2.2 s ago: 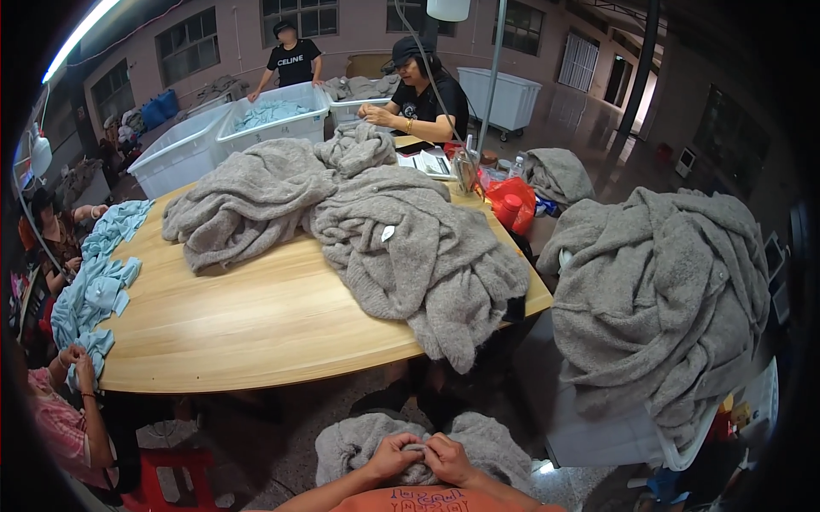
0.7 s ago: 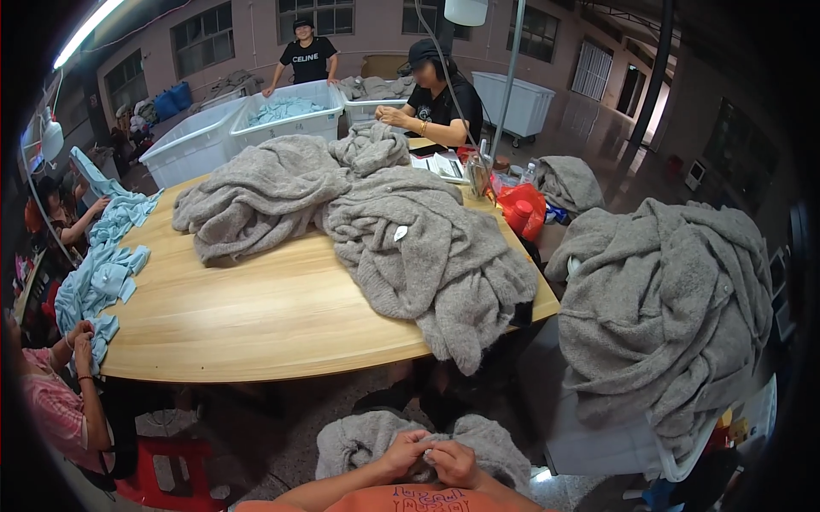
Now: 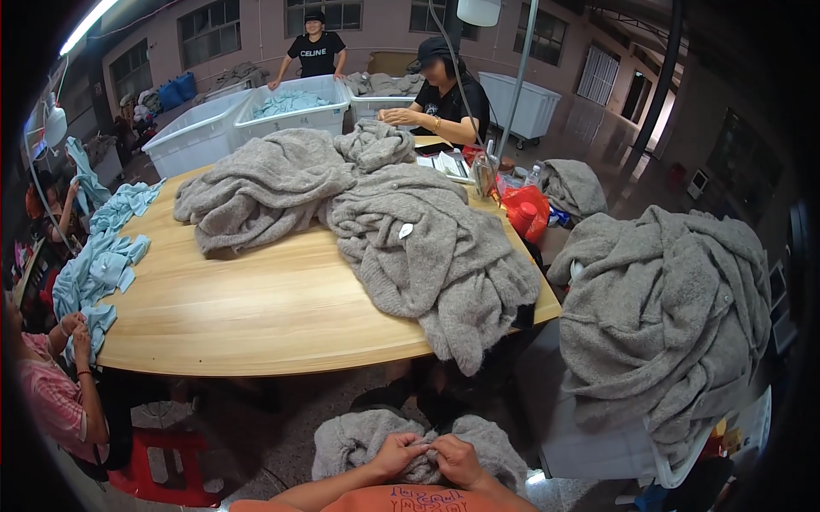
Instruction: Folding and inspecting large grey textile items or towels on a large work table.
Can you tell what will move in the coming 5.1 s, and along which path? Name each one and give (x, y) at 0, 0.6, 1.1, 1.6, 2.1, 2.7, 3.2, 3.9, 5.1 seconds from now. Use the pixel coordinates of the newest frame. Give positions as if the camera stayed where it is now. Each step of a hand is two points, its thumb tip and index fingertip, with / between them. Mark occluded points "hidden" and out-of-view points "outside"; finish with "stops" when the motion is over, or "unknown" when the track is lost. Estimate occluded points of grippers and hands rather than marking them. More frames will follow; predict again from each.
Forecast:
grey knit cardigan: (416, 447) (416, 450) (425, 449) (429, 443) (428, 447) (427, 447) (427, 447) (428, 446) (434, 446)
left hand: (427, 447)/(430, 447) (428, 454)/(427, 452) (426, 459)/(428, 455) (429, 458)/(432, 455) (411, 445)/(406, 442) (423, 461)/(420, 460) (416, 446)/(415, 449) (426, 455)/(424, 457) (402, 451)/(406, 445)
right hand: (440, 453)/(432, 447) (442, 457)/(434, 445) (444, 463)/(436, 453) (445, 461)/(443, 452) (479, 441)/(475, 431) (431, 451)/(431, 451) (430, 455)/(430, 455) (433, 455)/(433, 458) (473, 465)/(468, 459)

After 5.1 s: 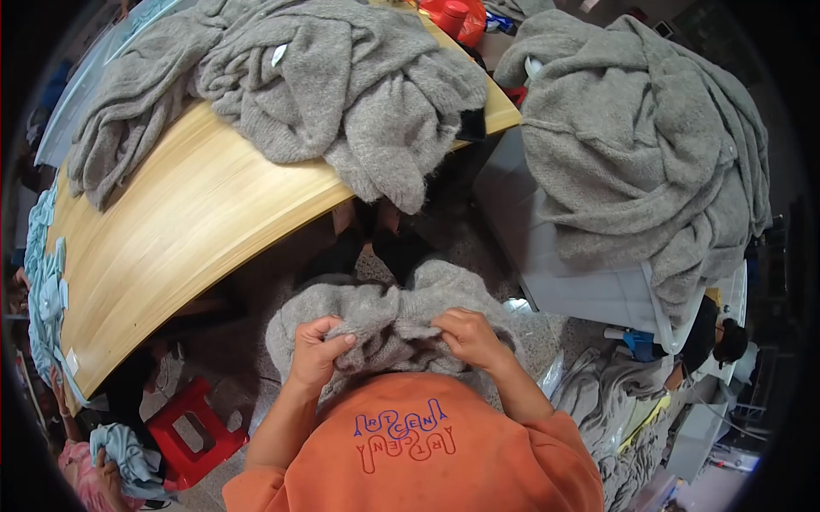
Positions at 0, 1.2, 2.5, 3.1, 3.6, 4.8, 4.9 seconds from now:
grey knit cardigan: (391, 320) (377, 321) (374, 323) (375, 323) (380, 323) (376, 330) (376, 329)
left hand: (352, 340)/(354, 331) (386, 337)/(389, 333) (376, 345)/(378, 342) (375, 352)/(375, 345) (360, 363)/(363, 357) (360, 394)/(360, 387) (359, 391)/(358, 384)
right hand: (446, 332)/(438, 325) (406, 340)/(395, 332) (403, 350)/(396, 340) (400, 344)/(390, 331) (430, 333)/(419, 322) (457, 319)/(457, 314) (462, 323)/(466, 318)

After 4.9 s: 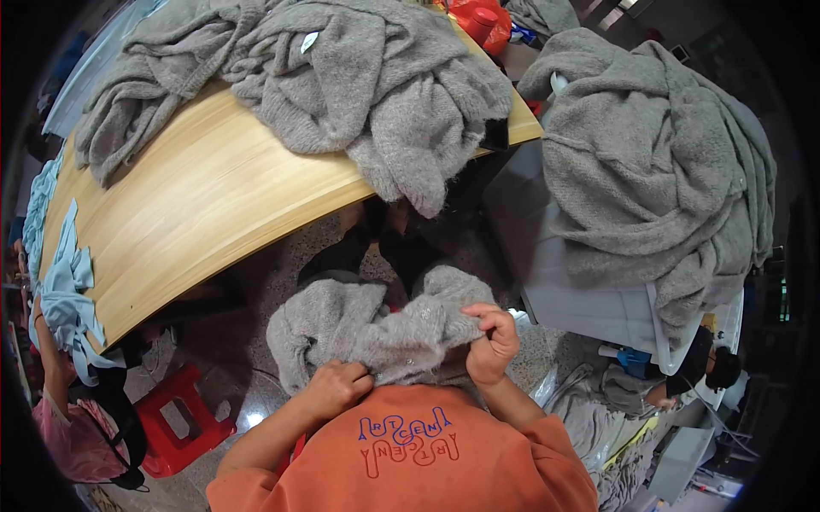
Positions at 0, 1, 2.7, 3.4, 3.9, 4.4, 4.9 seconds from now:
grey knit cardigan: (388, 332) (737, 272) hidden hidden hidden hidden hidden
grey knit cardigan: (316, 64) (316, 64) (370, 13) (298, 111) (296, 121) (276, 132) (84, 398)
right hand: (477, 332)/(483, 327) (458, 342)/(458, 346) (642, 57)/(635, 59) (479, 343)/(477, 340) (399, 342)/(403, 310) (390, 377)/(365, 371) (404, 313)/(429, 261)

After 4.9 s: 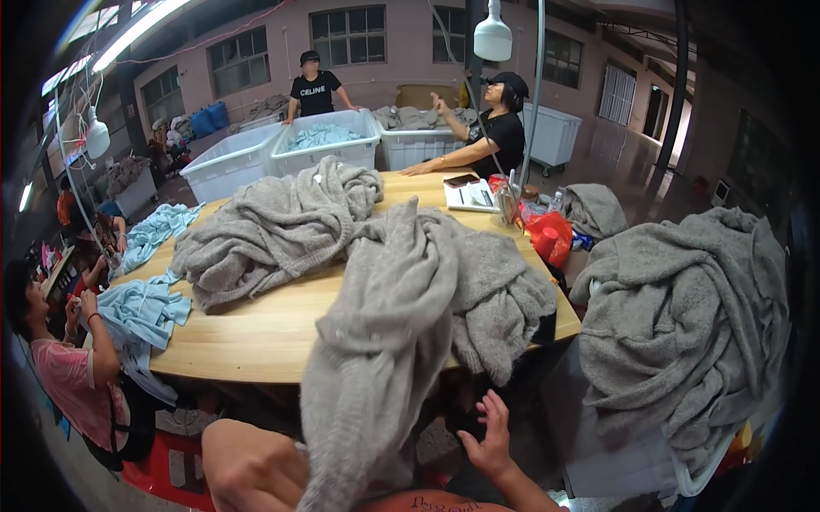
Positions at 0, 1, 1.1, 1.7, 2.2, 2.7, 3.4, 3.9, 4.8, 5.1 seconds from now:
grey knit cardigan: (378, 346) (433, 466) (446, 469) (427, 454) (415, 454) (388, 459) (421, 447) (435, 445) (445, 454) (443, 451)
left hand: outside (279, 450)/(287, 443) (410, 441)/(413, 431) (470, 463)/(466, 456) (440, 474)/(442, 465) (452, 481)/(453, 476) (464, 422)/(463, 421) (454, 450)/(456, 447) (443, 444)/(443, 442) (456, 456)/(456, 459)
right hand: (462, 433)/(484, 397) (539, 504)/(528, 469) (538, 505)/(528, 475) (475, 489)/(467, 470) (487, 466)/(477, 459) (468, 482)/(459, 471) (476, 478)/(466, 471) (485, 454)/(485, 443) (471, 481)/(458, 470) (467, 468)/(463, 460)

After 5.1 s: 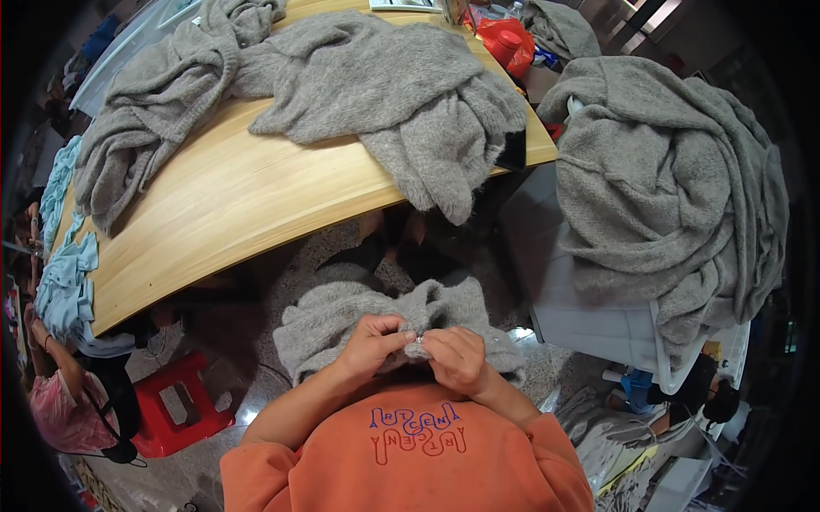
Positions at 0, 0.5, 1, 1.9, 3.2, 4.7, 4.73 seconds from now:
left hand: (411, 336)/(413, 339) (405, 332)/(402, 343) (389, 342)/(398, 336) (389, 328)/(390, 324) (397, 340)/(396, 342) (407, 330)/(410, 334) (407, 331)/(410, 334)
right hand: (428, 354)/(421, 346) (423, 350)/(417, 341) (418, 345)/(408, 335) (447, 312)/(444, 298) (420, 325)/(420, 313) (424, 340)/(418, 334) (424, 339)/(418, 331)

